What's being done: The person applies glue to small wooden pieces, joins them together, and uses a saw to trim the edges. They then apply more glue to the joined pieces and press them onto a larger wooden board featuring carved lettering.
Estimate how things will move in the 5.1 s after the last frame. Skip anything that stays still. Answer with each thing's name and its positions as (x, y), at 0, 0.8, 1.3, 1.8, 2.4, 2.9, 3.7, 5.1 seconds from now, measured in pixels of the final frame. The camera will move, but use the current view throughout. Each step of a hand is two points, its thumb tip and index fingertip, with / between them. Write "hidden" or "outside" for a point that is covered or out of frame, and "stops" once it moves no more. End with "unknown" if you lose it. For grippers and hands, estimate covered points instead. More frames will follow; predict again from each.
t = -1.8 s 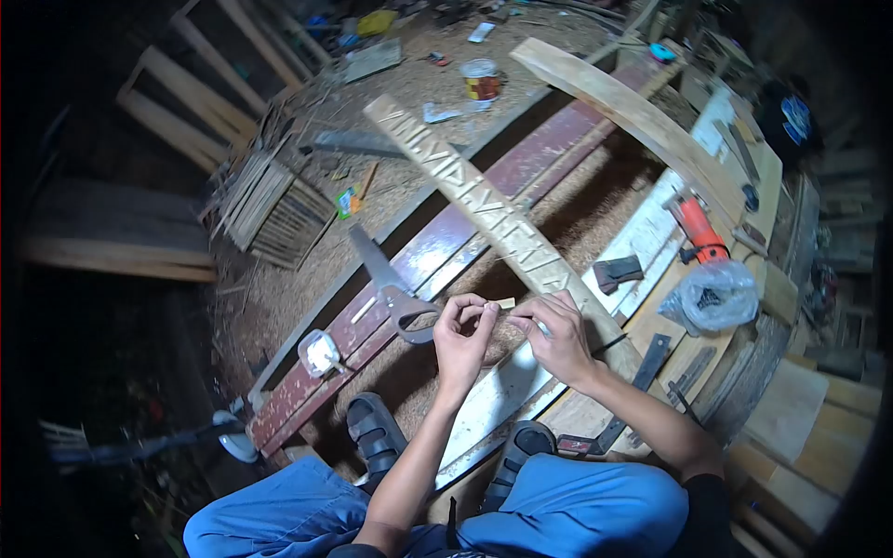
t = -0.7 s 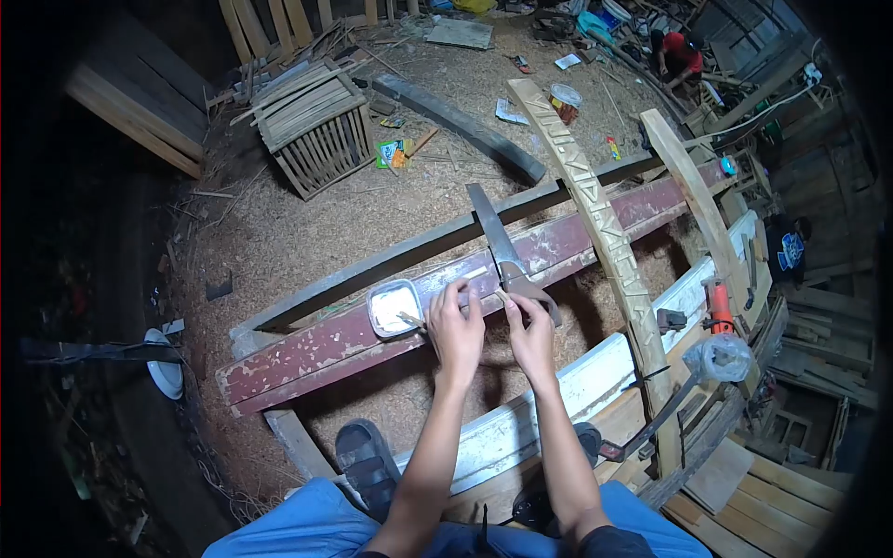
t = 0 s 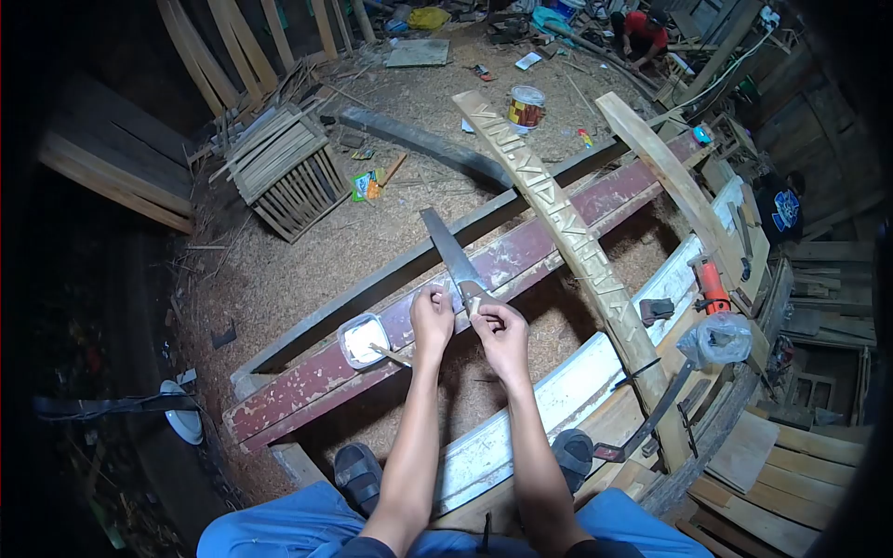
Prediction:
short small wooden piece: (474, 307) (413, 319) (409, 332) (418, 338) (417, 342) (421, 341) (415, 340) (427, 326)
thin longer wooden strip: (438, 297) (400, 341) (396, 350) (400, 354) (404, 349) (407, 345) stops
left hand: (447, 291)/(441, 288) (409, 344)/(403, 306) (393, 357)/(396, 323) (403, 357)/(409, 329) (399, 343)/(408, 340) (405, 338)/(410, 332) (396, 334)/(402, 327) (417, 329)/(413, 320)
right hand: (473, 311)/(476, 305) (414, 335)/(418, 298) (410, 342)/(418, 314) (418, 345)/(427, 323) (422, 348)/(428, 331) (426, 345)/(431, 328) (423, 343)/(430, 330) (434, 328)/(440, 314)

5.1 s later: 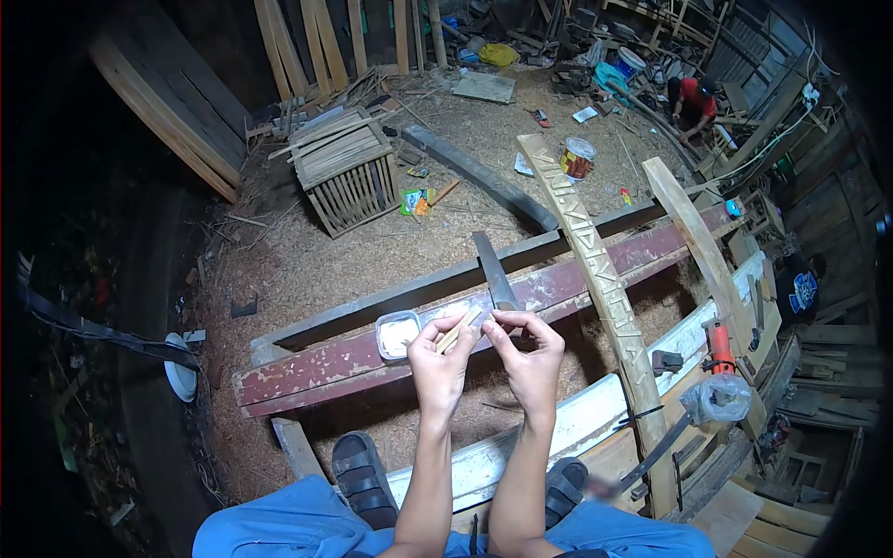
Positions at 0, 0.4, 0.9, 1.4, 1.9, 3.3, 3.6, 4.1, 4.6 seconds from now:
left hand: (470, 321)/(467, 315) (465, 318)/(463, 314) (458, 326)/(459, 321) (451, 331)/(463, 323) (453, 328)/(462, 321) (451, 326)/(456, 320) (453, 324)/(460, 321) (460, 324)/(464, 317) (467, 326)/(468, 319)
right hand: (487, 322)/(495, 311) (487, 321)/(494, 312) (483, 320)/(490, 311) (478, 321)/(485, 309) (474, 319)/(481, 305) (469, 323)/(476, 308) (471, 323)/(478, 308) (476, 322)/(482, 310) (481, 324)/(489, 311)

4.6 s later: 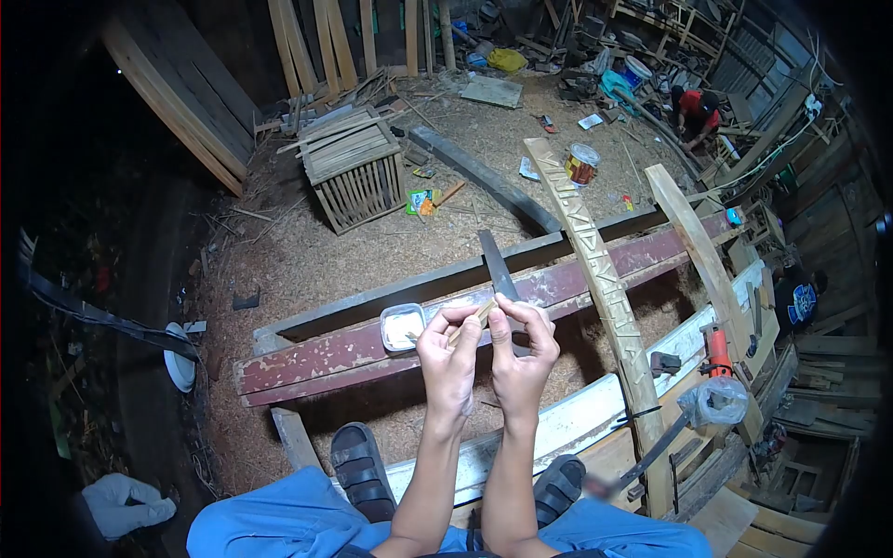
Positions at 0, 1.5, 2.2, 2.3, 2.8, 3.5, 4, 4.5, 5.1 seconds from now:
hand saw with brown handle: (504, 282) (504, 282) (504, 282) (504, 282) (504, 282) (502, 292) (510, 299) (511, 308) (493, 315)
short small wooden piece: (487, 310) (477, 310) (460, 320) (456, 319) (441, 312) hidden hidden hidden hidden
thin longer wooden strip: (467, 325) (433, 317) (400, 314) (397, 313) (389, 315) (429, 319) (472, 327) (488, 308) (474, 311)
left hand: (475, 312)/(476, 306) (441, 306)/(438, 299) (405, 307)/(402, 304) (400, 306)/(398, 304) (391, 308)/(387, 306) (435, 314)/(431, 313) (479, 319)/(474, 317) (489, 305)/(485, 300) (479, 306)/(477, 303)
right hand: (488, 310)/(496, 297) (485, 304)/(490, 292) (463, 318)/(469, 316) (459, 319)/(466, 316) (445, 319)/(452, 316) (488, 343)/(509, 318) (511, 342)/(531, 321) (518, 355)/(525, 337) (505, 361)/(510, 340)

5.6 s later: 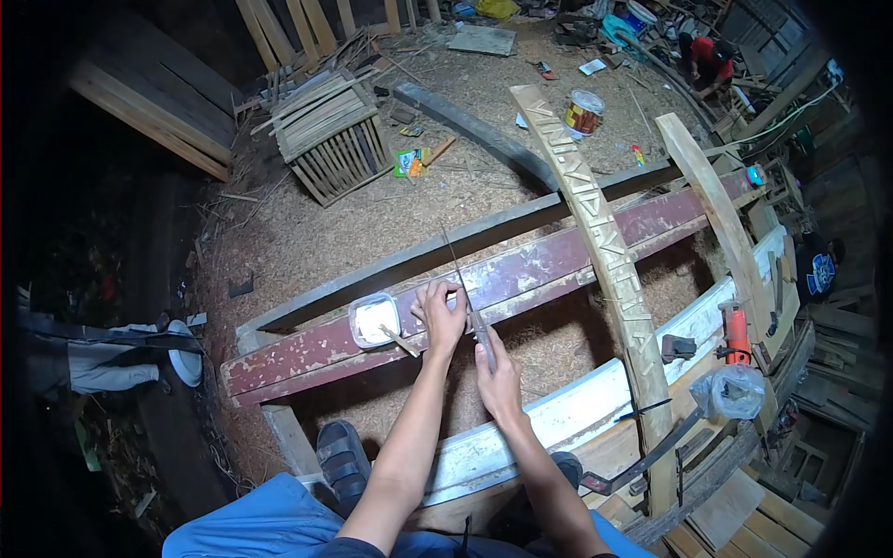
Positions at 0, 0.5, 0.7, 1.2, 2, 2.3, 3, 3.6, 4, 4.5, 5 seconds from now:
right hand: (479, 344)/(488, 327) (479, 343)/(487, 325) (477, 344)/(486, 326) (478, 354)/(488, 333) (472, 354)/(483, 335) (471, 346)/(481, 329) (476, 343)/(485, 326) (478, 358)/(483, 331) (485, 363)/(489, 335) (476, 333)/(480, 307) (482, 352)/(485, 327)

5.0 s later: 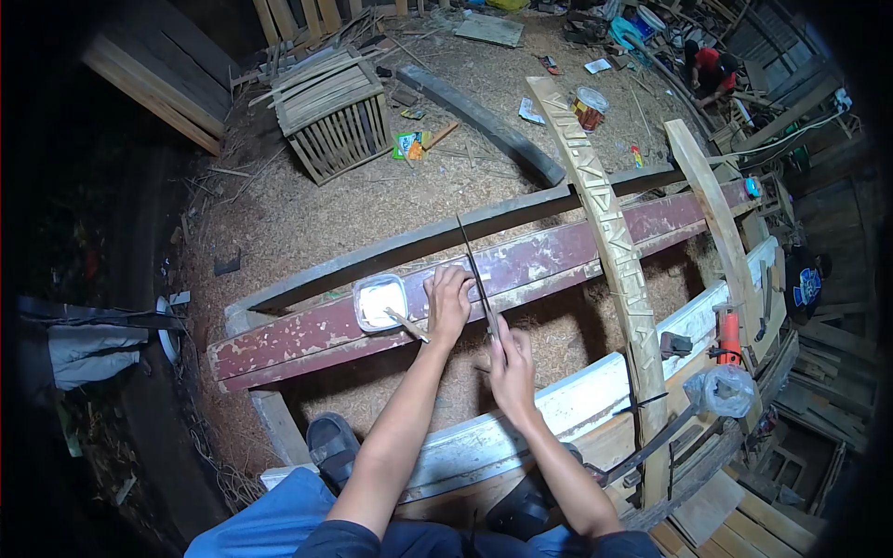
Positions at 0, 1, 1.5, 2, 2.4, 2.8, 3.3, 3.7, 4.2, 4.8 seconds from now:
hand saw with brown handle: (480, 289) (480, 276) (487, 304) (484, 292) (487, 275) (479, 271) (494, 308) (492, 268) (478, 260) (473, 258)
right hand: (495, 340)/(499, 314) (491, 325)/(499, 300) (502, 357)/(506, 330) (496, 339)/(505, 315) (499, 320)/(510, 298) (486, 320)/(498, 295) (506, 356)/(515, 332) (501, 315)/(512, 295) (488, 303)/(498, 280) (483, 310)/(486, 277)

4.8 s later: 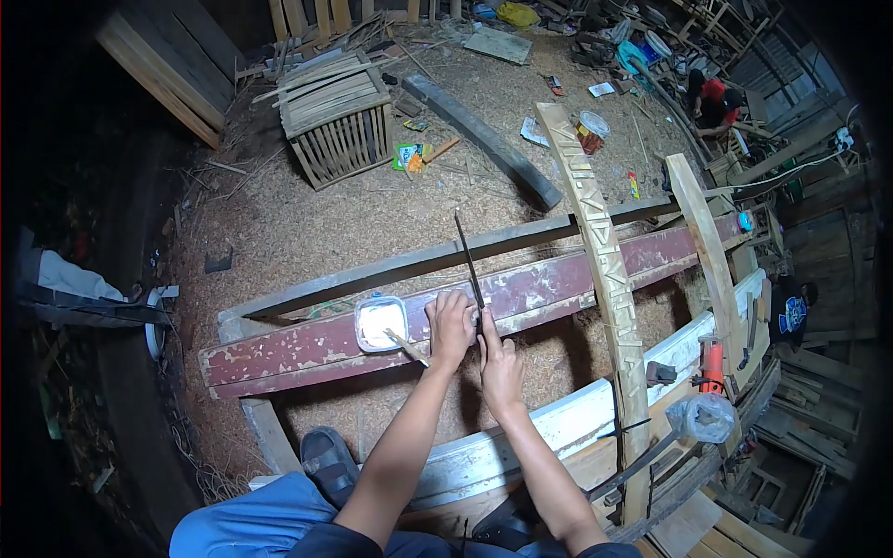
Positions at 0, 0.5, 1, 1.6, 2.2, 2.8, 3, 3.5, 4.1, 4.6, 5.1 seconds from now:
hand saw with brown handle: (476, 286) (489, 328) (486, 292) (479, 291) (496, 316) (481, 295) (485, 305) (499, 307) (484, 297) (497, 327) (489, 298)
right hand: (482, 336)/(487, 306) (500, 388)/(508, 354) (495, 340)/(507, 314) (488, 337)/(500, 314) (502, 370)/(515, 348) (492, 341)/(504, 320) (494, 352)/(505, 331) (504, 356)/(517, 335) (493, 340)/(504, 319) (506, 372)/(519, 352) (498, 344)/(510, 326)

